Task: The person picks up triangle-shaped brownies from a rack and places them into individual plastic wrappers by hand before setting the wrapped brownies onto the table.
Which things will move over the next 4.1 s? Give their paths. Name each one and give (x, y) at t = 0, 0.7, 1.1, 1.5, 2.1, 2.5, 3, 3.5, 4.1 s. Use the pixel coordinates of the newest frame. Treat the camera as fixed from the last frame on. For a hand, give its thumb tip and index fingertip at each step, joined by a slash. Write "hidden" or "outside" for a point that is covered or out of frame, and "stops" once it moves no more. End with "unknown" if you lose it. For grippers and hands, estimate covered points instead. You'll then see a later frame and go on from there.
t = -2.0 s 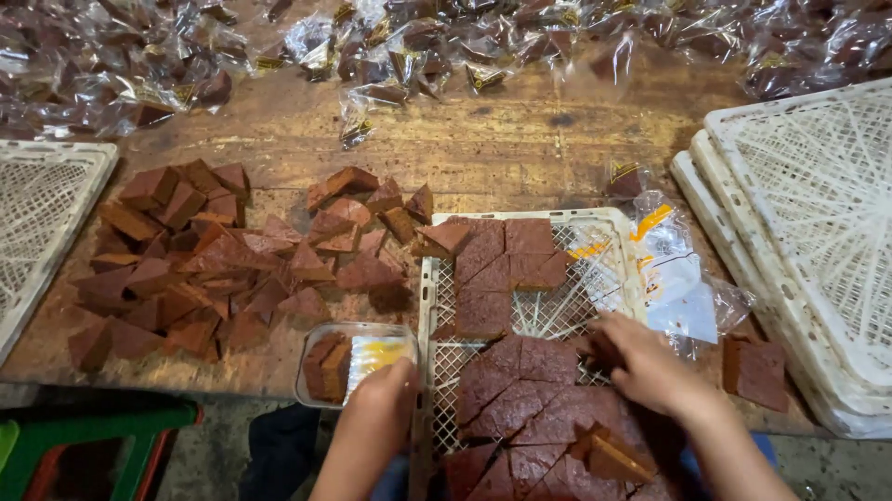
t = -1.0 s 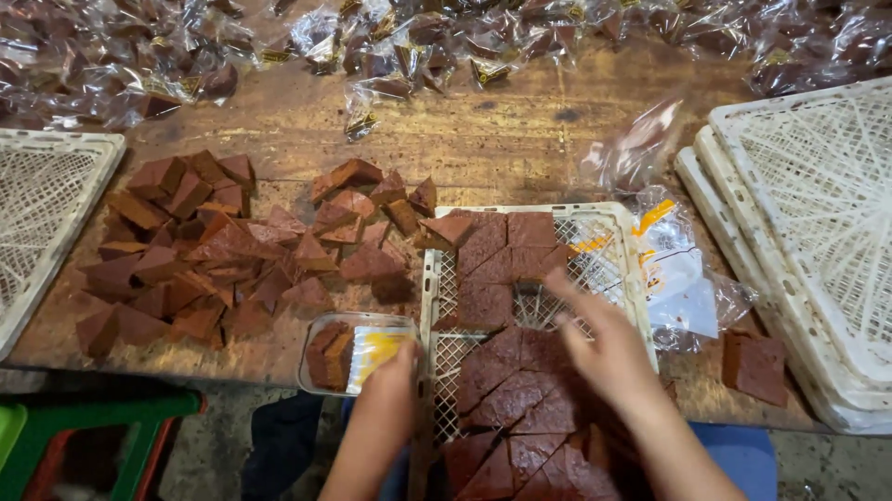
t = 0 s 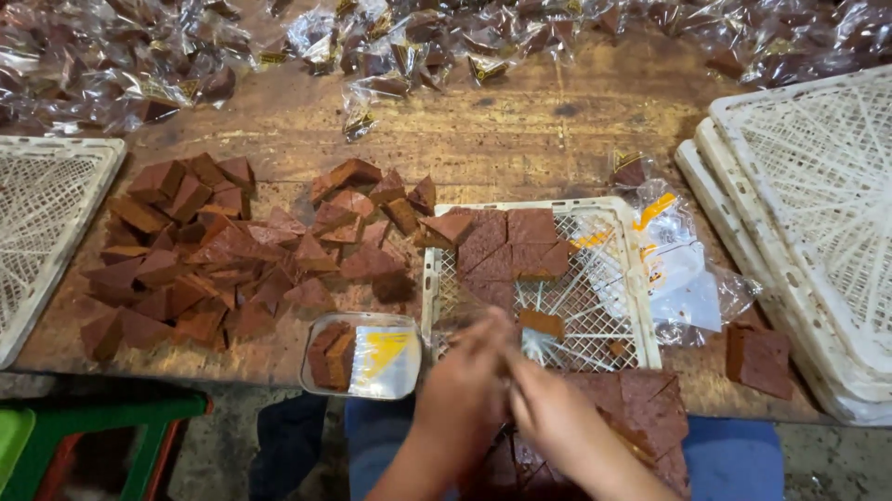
triangular brownie: hidden (552, 324) (454, 339) hidden hidden hidden hidden hidden hidden
triangular brownie: (503, 342) (503, 342) (498, 338) (492, 334) (458, 333) (479, 350) (551, 47) hidden hidden
triangular brownie: hidden hidden hidden hidden hidden hidden (468, 374) (465, 333) (479, 230)
clear plastic wrapper: hidden (391, 348) (457, 338) hidden hidden hidden hidden hidden hidden
clear plastic wrapper: hidden hidden hidden (385, 344) (452, 316) (478, 340) (558, 54) hidden hidden
clear plastic wrapper: hidden hidden hidden hidden hidden hidden (379, 348) (393, 345) (482, 221)
left hand: (503, 370)/(513, 331) (423, 376)/(428, 368) (487, 396)/(511, 353) (424, 366)/(420, 365) (478, 386)/(498, 352) (513, 421)/(525, 398) (416, 382)/(413, 356) (414, 379)/(424, 347) (422, 373)/(425, 350)
right hand: (516, 388)/(508, 372) (555, 332)/(542, 297) (500, 373)/(473, 341) (534, 352)/(490, 347) (489, 376)/(496, 365) (509, 366)/(496, 313) (519, 342)/(516, 317) (486, 359)/(466, 328) (515, 323)/(478, 260)

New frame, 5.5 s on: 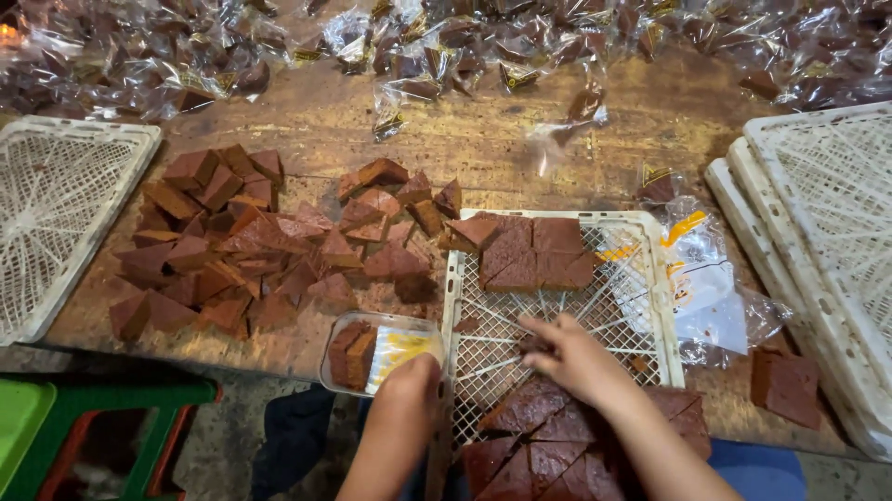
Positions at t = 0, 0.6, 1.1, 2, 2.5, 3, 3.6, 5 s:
triangular brownie: (585, 107) (558, 82) stops
triangular brownie: (537, 344) (494, 354) (490, 374) hidden hidden hidden hidden hidden
triangular brownie: hidden hidden hidden (526, 420) (540, 399) (505, 375) (593, 100) hidden
clear plastic wrapper: hidden hidden hidden (411, 347) (419, 352) (475, 350) (591, 124) hidden
clear plastic wrapper: hidden hidden hidden hidden hidden hidden (394, 357) (583, 278)
left hand: (428, 388)/(431, 382) (464, 356)/(455, 349) (480, 390)/(496, 339) (437, 380)/(441, 375) (447, 394)/(468, 351) (495, 398)/(503, 346) (430, 388)/(438, 357) (438, 387)/(463, 347)
right hand: (530, 362)/(525, 315) (524, 380)/(501, 345) (516, 400)/(489, 376) (538, 416)/(518, 385) (532, 431)/(529, 402) (539, 414)/(507, 377) (580, 354)/(589, 285) (622, 369)/(609, 319)

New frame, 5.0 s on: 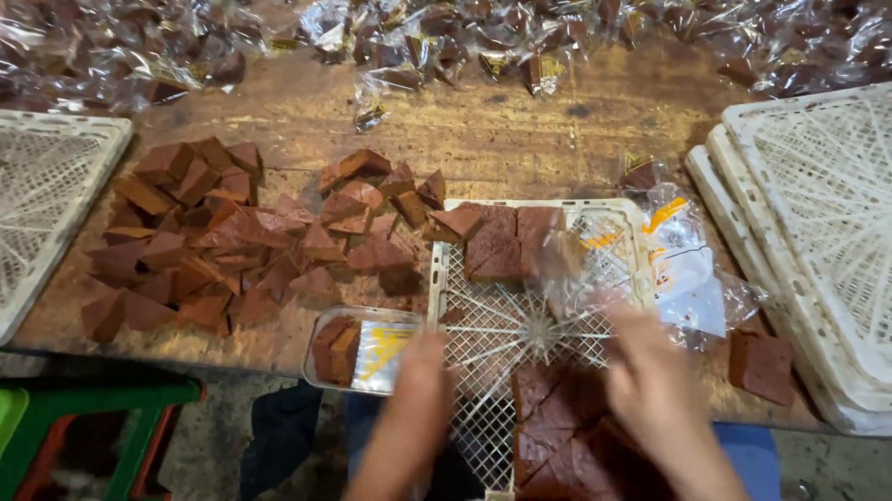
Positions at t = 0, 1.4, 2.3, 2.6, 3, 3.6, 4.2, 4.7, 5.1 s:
triangular brownie: hidden (551, 373) (575, 300) hidden hidden hidden hidden hidden hidden
triangular brownie: hidden hidden hidden (609, 439) (584, 415) (558, 418) (632, 260) hidden hidden
triangular brownie: hidden hidden hidden hidden hidden hidden (536, 435) (529, 420) (537, 412)
clear plastic wrapper: hidden (512, 335) (586, 331) hidden hidden hidden hidden hidden hidden
clear plastic wrapper: hidden hidden hidden (391, 349) (417, 357) (515, 363) (635, 258) hidden hidden
clear plastic wrapper: hidden hidden hidden hidden hidden hidden (391, 353) (404, 348) (519, 398)
left hand: (429, 383)/(453, 342) (503, 382)/(500, 383) (443, 388)/(464, 353) (424, 374)/(422, 361) (470, 386)/(488, 355) (536, 429)/(556, 369) (428, 401)/(461, 359) (422, 389)/(433, 365) (543, 463)/(565, 432)
right hand: (610, 360)/(597, 311) (596, 406)/(561, 375) (646, 390)/(645, 348) (638, 436)/(627, 376) (586, 438)/(592, 402) (555, 426)/(563, 427) (662, 402)/(675, 342) (547, 449)/(562, 423) (530, 415)/(521, 374)

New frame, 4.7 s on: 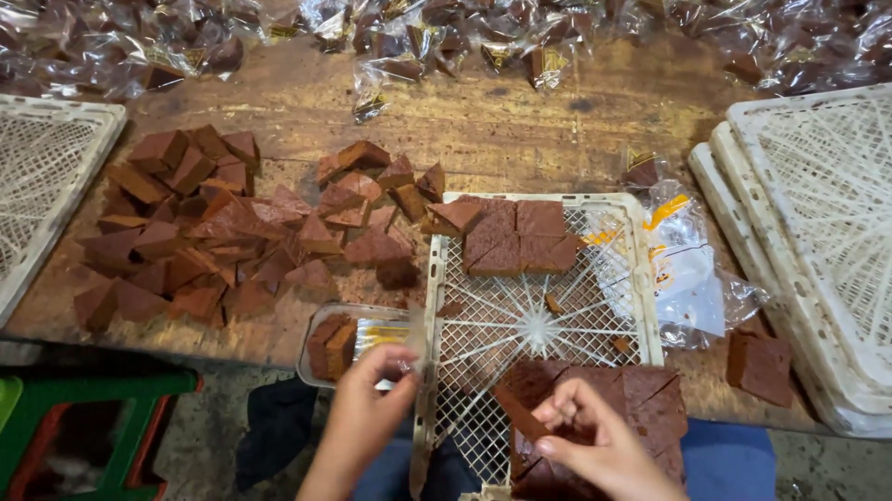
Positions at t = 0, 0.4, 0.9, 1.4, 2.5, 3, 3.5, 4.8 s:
triangular brownie: (521, 415) (530, 407) (453, 124) (441, 115) stops
triangular brownie: hidden hidden (543, 468) (611, 344) hidden hidden hidden hidden
triangular brownie: hidden hidden hidden (561, 432) (540, 430) (567, 384) (546, 394) hidden
clear plastic wrapper: (396, 341) (512, 392) (457, 124) (455, 115) stops
clear plastic wrapper: hidden hidden hidden hidden (384, 341) (460, 341) (549, 397) hidden
left hand: (413, 383)/(425, 358) (535, 458)/(557, 427) (414, 367)/(411, 370) (433, 384)/(452, 352) (411, 370)/(417, 361) (464, 391)/(478, 358) (483, 407)/(505, 394) (484, 347)/(471, 304)
right hand: (539, 443)/(554, 417) (522, 409)/(514, 368) (558, 490)/(543, 456) (629, 354)/(628, 339) (577, 428)/(535, 410) (580, 406)/(587, 371) (580, 398)/(541, 363) (544, 390)/(542, 371)

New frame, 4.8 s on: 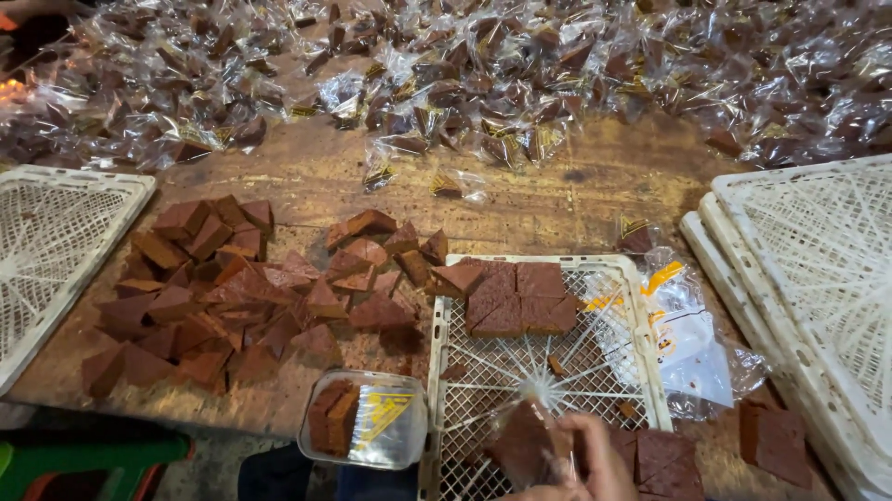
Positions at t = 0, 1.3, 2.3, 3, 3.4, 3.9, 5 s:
triangular brownie: hidden hidden (579, 403) (542, 239) hidden hidden hidden
triangular brownie: hidden hidden (566, 448) (566, 448) (580, 439) (518, 457) (496, 171)
clear plastic wrapper: hidden hidden (396, 418) (545, 243) hidden hidden hidden
clear plastic wrapper: hidden hidden hidden (379, 417) (394, 408) (507, 448) hidden
left hand: (490, 417)/(476, 372) outside/(563, 495) (438, 464)/(463, 426) (406, 460)/(424, 415) (424, 457)/(436, 439) (511, 496)/(540, 461) outside/(572, 492)
right hand: (552, 464)/(549, 443) (539, 481)/(517, 434) (596, 435)/(603, 412) (584, 439)/(569, 378) (569, 450)/(571, 430) (563, 487)/(542, 488) (564, 462)/(556, 448)

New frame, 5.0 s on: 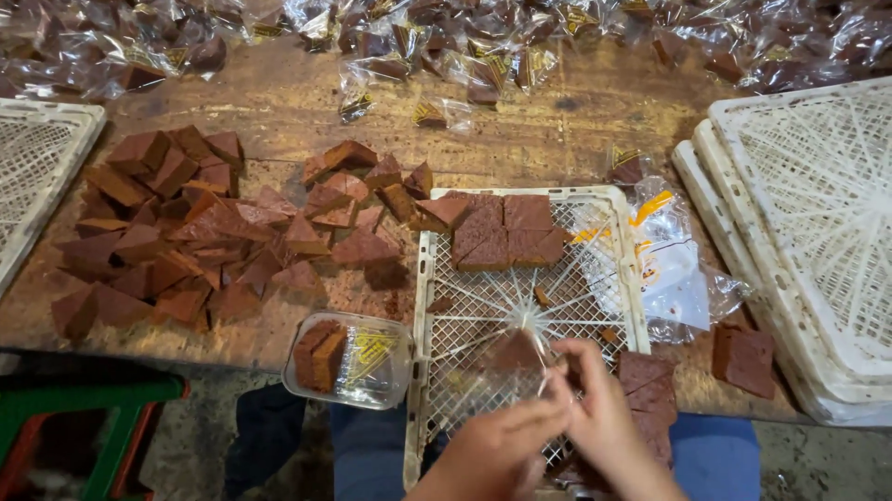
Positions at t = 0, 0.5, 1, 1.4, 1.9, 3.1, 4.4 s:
triangular brownie: hidden (573, 471) (579, 405) (577, 372) (593, 373) (599, 380) (584, 104)
clear plastic wrapper: hidden (531, 389) (503, 369) (503, 373) (492, 372) (494, 371) (571, 111)
left hand: (523, 443)/(559, 410) (519, 421)/(525, 419) (531, 401)/(531, 384) (515, 388)/(529, 395) (534, 397)/(532, 393) (539, 390)/(541, 384) (397, 379)/(403, 362)
right hand: (551, 386)/(544, 374) outside/(576, 448) (603, 403)/(589, 390) (591, 384)/(593, 367) (616, 388)/(622, 366) (621, 394)/(621, 371) (671, 356)/(678, 335)

